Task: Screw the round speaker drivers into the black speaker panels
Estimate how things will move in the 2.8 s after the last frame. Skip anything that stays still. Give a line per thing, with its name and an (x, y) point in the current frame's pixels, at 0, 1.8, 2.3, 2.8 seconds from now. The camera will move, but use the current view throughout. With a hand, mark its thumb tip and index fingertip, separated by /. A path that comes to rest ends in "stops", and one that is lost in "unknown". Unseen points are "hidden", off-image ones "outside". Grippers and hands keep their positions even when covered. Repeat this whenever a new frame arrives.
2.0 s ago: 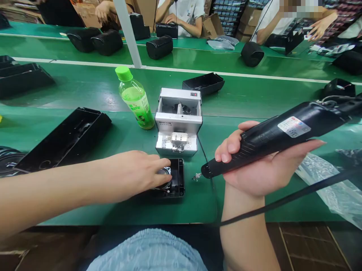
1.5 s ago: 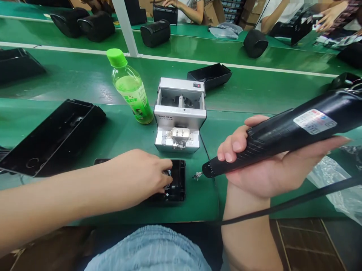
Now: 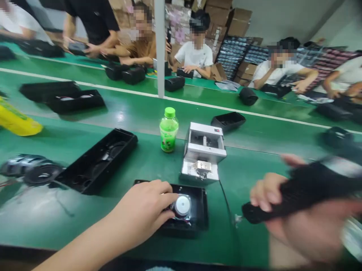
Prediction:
black electric screwdriver: (308, 188) (235, 205) (225, 208) (215, 211)
left hand: (170, 213)/(177, 204) (180, 215)/(185, 203) (181, 211)/(182, 210) (182, 215)/(183, 210)
right hand: outside/(290, 163) (248, 191)/(233, 183) unknown

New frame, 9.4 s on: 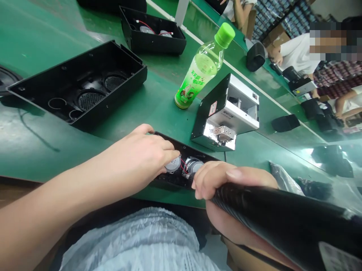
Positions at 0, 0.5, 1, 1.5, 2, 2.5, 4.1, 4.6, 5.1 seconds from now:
black electric screwdriver: (283, 220) (348, 168) outside outside (359, 114) (296, 120) hidden outside (315, 182)
left hand: (167, 163)/(174, 167) (171, 161)/(177, 158) (170, 160)/(175, 155) (171, 160)/(176, 154) (171, 160)/(177, 158) (172, 158)/(176, 158) (169, 160)/(175, 155) (170, 161)/(175, 155) (168, 162)/(176, 159)

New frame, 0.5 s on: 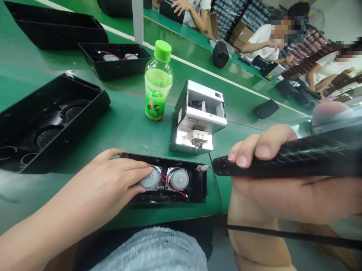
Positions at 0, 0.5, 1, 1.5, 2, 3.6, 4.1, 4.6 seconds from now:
black electric screwdriver: (264, 173) (308, 112) (286, 100) (254, 120) (234, 123) hidden (283, 95) (219, 205)

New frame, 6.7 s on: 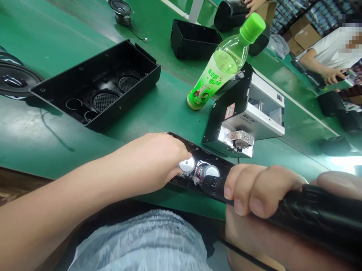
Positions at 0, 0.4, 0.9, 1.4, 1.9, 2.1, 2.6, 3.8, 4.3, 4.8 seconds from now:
black electric screwdriver: (300, 211) (303, 218) hidden hidden hidden (278, 242) (295, 205) hidden hidden outside

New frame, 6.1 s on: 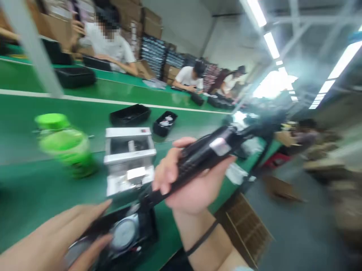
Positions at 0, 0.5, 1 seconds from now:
black electric screwdriver: (198, 160) (206, 170) (206, 181)
right hand: (238, 153)/(181, 145) (236, 162)/(186, 148) (264, 176)/(194, 164)

